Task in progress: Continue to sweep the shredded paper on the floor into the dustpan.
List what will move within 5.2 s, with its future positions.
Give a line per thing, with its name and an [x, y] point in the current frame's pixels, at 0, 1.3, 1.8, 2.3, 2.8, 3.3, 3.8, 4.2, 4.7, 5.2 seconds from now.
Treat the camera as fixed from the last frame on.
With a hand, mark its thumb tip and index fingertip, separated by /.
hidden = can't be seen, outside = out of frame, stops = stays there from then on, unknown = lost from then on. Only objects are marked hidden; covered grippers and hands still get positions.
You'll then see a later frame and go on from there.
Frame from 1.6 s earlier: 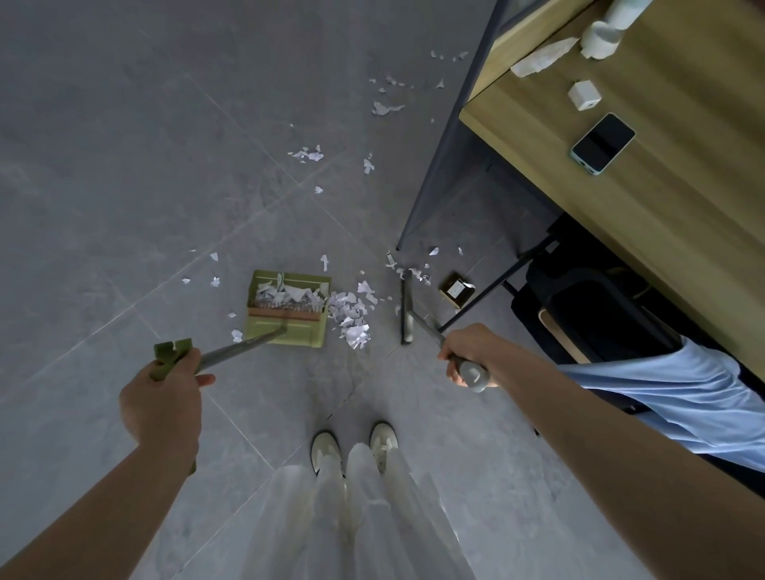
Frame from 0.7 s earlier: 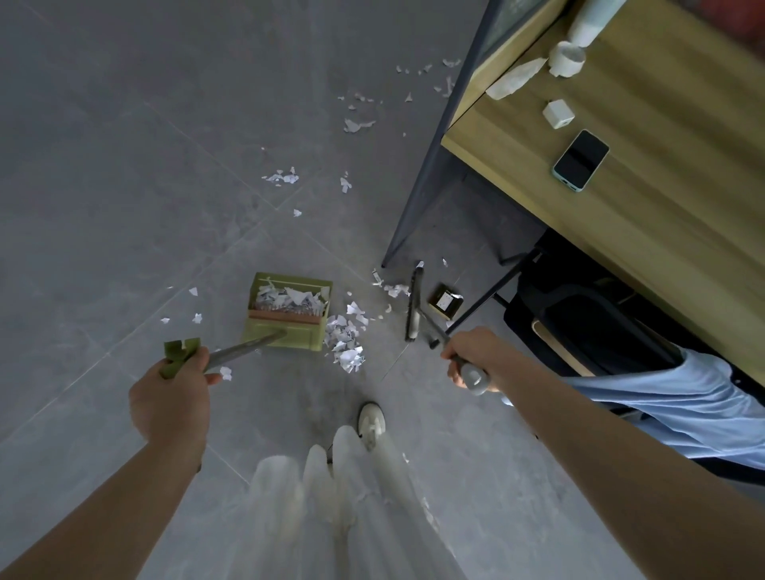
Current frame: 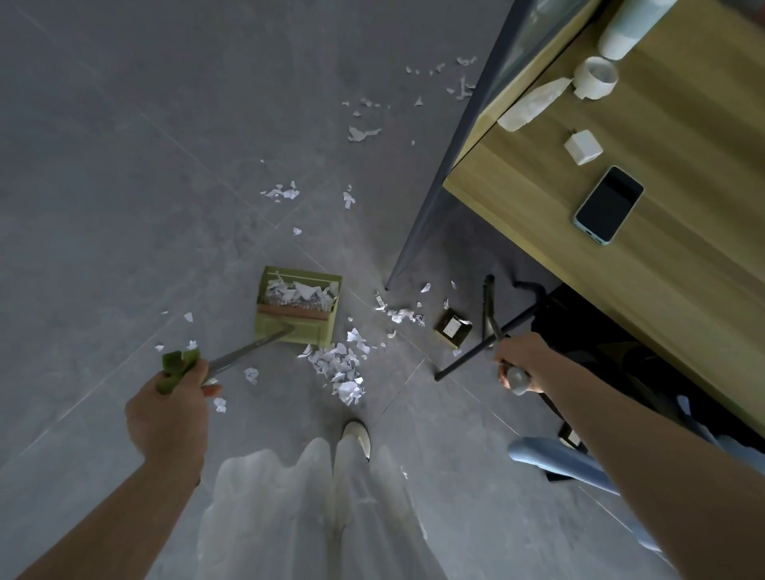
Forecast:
green long-handled dustpan: [295, 315] [260, 329] [263, 311] [261, 313] [207, 343] [97, 412] outside outside outside outside
grey broom: [490, 316] [365, 357] [457, 321] [442, 339] [370, 362] [234, 423] [176, 380] [67, 377] [27, 404] [52, 469]
pile of shredded white paper: [341, 365] [341, 365] [341, 365] [341, 365] [341, 365] [302, 375] [295, 384] stops
left hand: [201, 360]/[207, 376] [167, 356]/[175, 371] [169, 341]/[175, 361] [158, 342]/[162, 360] [92, 382]/[103, 403] outside outside outside outside outside
right hand: [499, 361]/[500, 362] [430, 416]/[431, 408] [470, 374]/[471, 376] [450, 395]/[450, 387] [400, 431]/[395, 421] [297, 483]/[292, 491] [245, 435]/[242, 444] [176, 418]/[175, 429] [150, 430]/[154, 424] [182, 437]/[184, 425]

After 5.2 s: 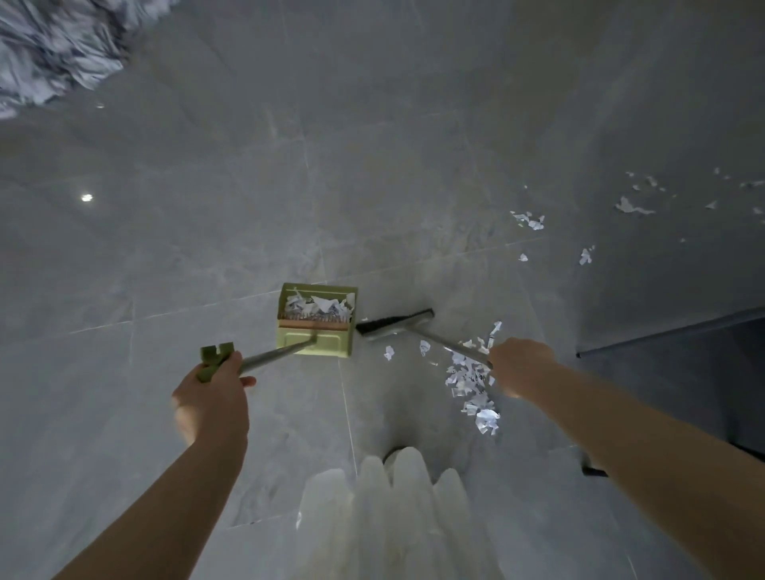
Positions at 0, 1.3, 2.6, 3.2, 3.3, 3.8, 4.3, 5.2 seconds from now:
green long-handled dustpan: [316, 326] [436, 406] [393, 417] [420, 443] [422, 445] [397, 443] [402, 434] [429, 434]
grey broom: [404, 325] [566, 361] [499, 402] [587, 423] [597, 446] [575, 460] [527, 438] [480, 430]
pile of shredded white paper: [471, 380] [471, 380] [487, 415] [499, 418] [499, 418] [499, 418] [486, 409] [448, 415]
left hand: [226, 349]/[228, 360] [330, 424]/[327, 428] [305, 426]/[305, 436] [327, 417]/[327, 422] [336, 412]/[331, 425] [339, 406]/[329, 427] [351, 404]/[345, 419] [385, 412]/[381, 428]
right hand: [509, 366]/[500, 357] [648, 426]/[641, 430] [623, 439]/[609, 426] [649, 508]/[640, 506] [640, 512]/[635, 506] [589, 518]/[588, 529] [541, 510]/[545, 515] [525, 539]/[524, 531]

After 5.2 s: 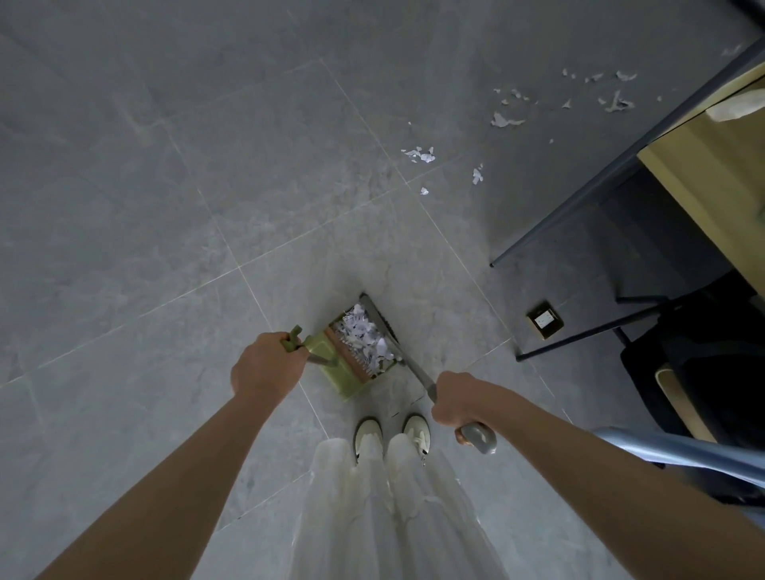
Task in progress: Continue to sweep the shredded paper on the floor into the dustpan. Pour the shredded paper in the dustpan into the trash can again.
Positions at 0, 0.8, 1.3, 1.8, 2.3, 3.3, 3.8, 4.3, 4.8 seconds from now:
green long-handled dustpan: [344, 356] [352, 369] [341, 347] [330, 277] [369, 174] outside outside outside outside
grey broom: [387, 336] [377, 360] [367, 334] [357, 259] [392, 153] outside outside outside outside
pile of shredded white paper: [365, 338] [355, 350] [347, 330] [338, 266] [365, 189] outside outside outside outside
left hand: [298, 351]/[297, 365] [308, 357]/[307, 372] [284, 336]/[286, 351] [269, 255]/[270, 274] [306, 138]/[306, 157] outside outside outside outside
right hand: [441, 407]/[442, 404] [440, 434]/[441, 436] [448, 394]/[447, 391] [448, 319]/[446, 312] [481, 193]/[476, 194] outside outside outside outside

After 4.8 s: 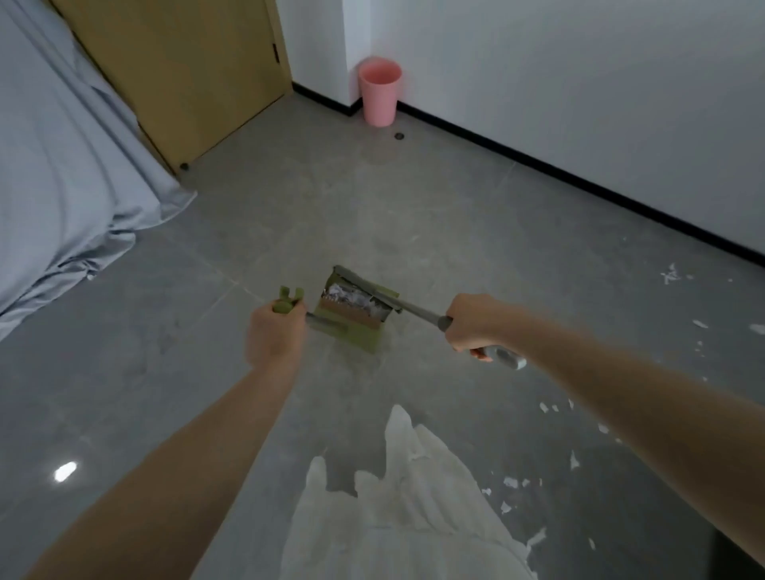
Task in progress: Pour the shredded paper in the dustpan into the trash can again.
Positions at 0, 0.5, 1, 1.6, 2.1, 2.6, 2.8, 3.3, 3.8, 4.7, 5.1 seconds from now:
green long-handled dustpan: [353, 315] [398, 155] [401, 52] outside outside outside outside outside outside outside outside
grey broom: [377, 294] [419, 123] [420, 23] outside outside outside outside outside outside outside outside
pile of shredded white paper: [356, 299] [401, 145] [403, 44] outside outside outside outside outside outside outside outside
left hand: [300, 299]/[298, 320] [355, 137]/[354, 149] [367, 30]/[367, 38] outside outside outside outside outside outside outside outside
right hand: [462, 337]/[462, 342] [480, 148]/[479, 152] [465, 42]/[466, 46] outside outside outside outside outside outside outside outside

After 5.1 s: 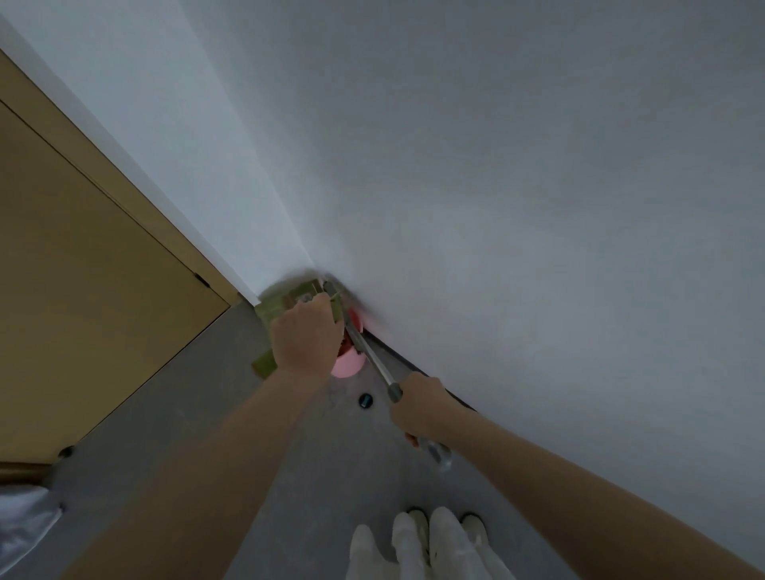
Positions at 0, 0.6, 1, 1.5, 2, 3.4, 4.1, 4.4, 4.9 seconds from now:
green long-handled dustpan: [290, 301] [327, 310] [334, 311] [327, 309] [323, 316] [307, 310] [308, 316] [306, 316] [308, 322]
grey broom: [350, 328] [383, 309] [391, 302] [381, 308] [375, 310] [372, 315] stops
pile of shredded white paper: [330, 324] [346, 306] [349, 308] [348, 321] [343, 331] [326, 331] [341, 343] stops
left hand: [335, 312]/[321, 324] [354, 356]/[351, 355] [362, 374]/[361, 366] [371, 403]/[370, 384] [403, 412]/[384, 392] [346, 440]/[354, 459] [354, 441]/[360, 454] [348, 433]/[350, 447] [347, 420]/[352, 438]
right hand: [400, 408]/[404, 422] [431, 377]/[439, 384] [442, 374]/[447, 381] [432, 385]/[436, 388] [430, 382]/[438, 385] [431, 390]/[437, 397] [424, 395]/[426, 402] [422, 395]/[427, 398] [435, 395]/[443, 397]

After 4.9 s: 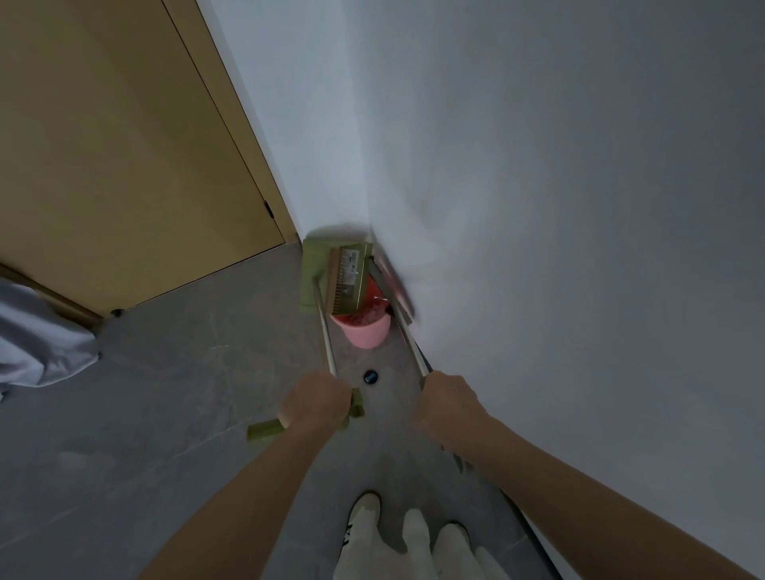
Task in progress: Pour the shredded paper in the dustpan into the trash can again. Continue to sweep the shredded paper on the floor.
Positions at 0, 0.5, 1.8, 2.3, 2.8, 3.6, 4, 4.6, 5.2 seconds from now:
green long-handled dustpan: [333, 277] [314, 304] [172, 563] outside outside outside hidden hidden hidden
grey broom: [390, 294] [397, 313] [249, 435] outside outside hidden hidden hidden hidden
left hand: [335, 383]/[332, 402] [311, 384]/[325, 399] [150, 501]/[135, 546] unknown
right hand: [426, 398]/[432, 403] [428, 406]/[437, 410] [267, 546]/[267, 563] outside outside unknown

